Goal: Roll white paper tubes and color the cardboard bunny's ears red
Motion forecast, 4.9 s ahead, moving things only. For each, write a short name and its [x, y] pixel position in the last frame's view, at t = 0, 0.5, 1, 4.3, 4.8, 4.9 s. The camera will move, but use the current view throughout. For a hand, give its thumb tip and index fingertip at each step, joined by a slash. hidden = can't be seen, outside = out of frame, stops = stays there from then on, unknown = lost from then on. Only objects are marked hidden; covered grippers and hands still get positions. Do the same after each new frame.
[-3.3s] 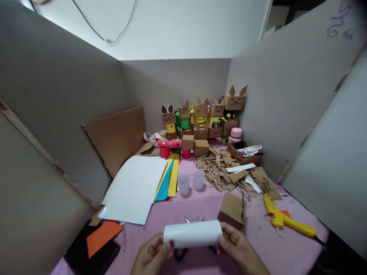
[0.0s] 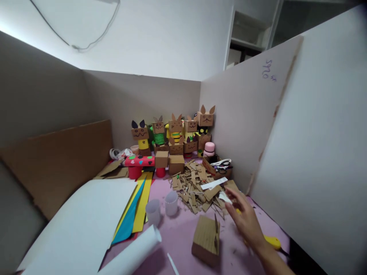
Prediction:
white paper tube: hidden [130, 257] hidden hidden outside outside
thin white paper strip: [173, 264] outside hidden hidden hidden hidden
right hand: [228, 202]/[227, 192] outside [227, 229]/[236, 203] unknown

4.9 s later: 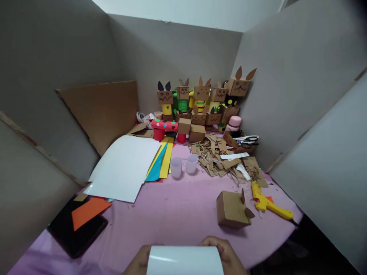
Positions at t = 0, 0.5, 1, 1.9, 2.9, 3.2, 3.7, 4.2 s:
white paper tube: [185, 261] [186, 251] [177, 248] [178, 247] [187, 250] [191, 252] [193, 252] [192, 240]
right hand: [199, 260]/[202, 259] [200, 254]/[196, 248] [188, 242]/[185, 246] [188, 246]/[184, 236] [198, 249]/[200, 246] [200, 246]/[202, 246] [199, 242]/[200, 243] [202, 238]/[201, 234]

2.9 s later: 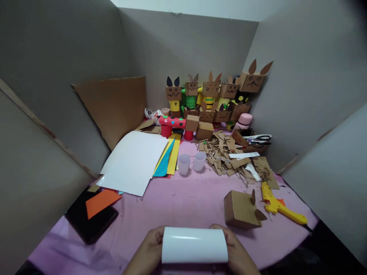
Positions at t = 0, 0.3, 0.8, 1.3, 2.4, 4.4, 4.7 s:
white paper tube: [194, 245] [199, 247] [200, 247] [199, 236] [190, 236] [192, 238] [193, 245]
left hand: [183, 247]/[187, 235] [177, 248]/[182, 247] [177, 248]/[188, 246] [177, 245]/[183, 251] unknown
right hand: [205, 245]/[207, 242] [207, 243]/[209, 242] [206, 238]/[207, 239] [210, 235]/[208, 231] [222, 259]/[216, 239] [222, 240]/[205, 243] [228, 258]/[205, 269]

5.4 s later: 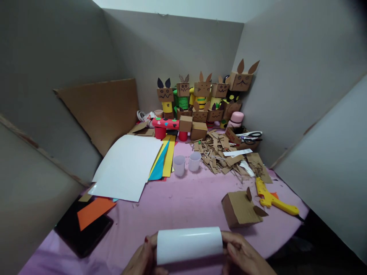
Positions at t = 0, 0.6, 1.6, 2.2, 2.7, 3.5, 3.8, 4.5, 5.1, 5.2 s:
white paper tube: [190, 244] [189, 242] [189, 243] [189, 237] [187, 244] [188, 243] [188, 235] [188, 233] [188, 241] [186, 235]
left hand: [150, 231]/[176, 237] [160, 224]/[177, 234] [171, 235]/[177, 241] [170, 228]/[174, 238] [173, 235]/[177, 238] [171, 239]/[175, 239] [172, 237]/[176, 238] [173, 233]/[176, 237] [173, 236]/[176, 238] [174, 232]/[176, 234]
right hand: [227, 246]/[207, 237] [219, 224]/[204, 232] [214, 232]/[202, 240] [212, 230]/[202, 234] [210, 235]/[199, 238] [209, 236]/[199, 235] stops

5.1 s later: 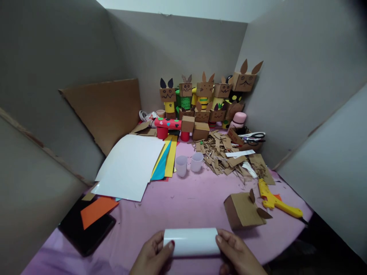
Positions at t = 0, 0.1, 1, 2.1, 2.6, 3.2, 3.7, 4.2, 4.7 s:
white paper tube: [191, 242] [189, 236] [190, 241] [178, 219] [188, 223] [189, 227] [191, 228] [190, 228] [186, 223]
left hand: [176, 237]/[179, 239] [177, 233]/[179, 235] [176, 235]/[178, 237] [158, 212]/[155, 202] [162, 214]/[167, 205] [155, 216]/[171, 208] [158, 225]/[173, 208] [173, 219]/[174, 211] [174, 216]/[166, 205]
right hand: [212, 236]/[202, 237] [211, 235]/[202, 234] [215, 231]/[204, 238] [217, 217]/[211, 203] [218, 208]/[206, 197] [219, 207]/[204, 198] [220, 207]/[205, 199] [222, 209]/[206, 199] [207, 220]/[203, 204]

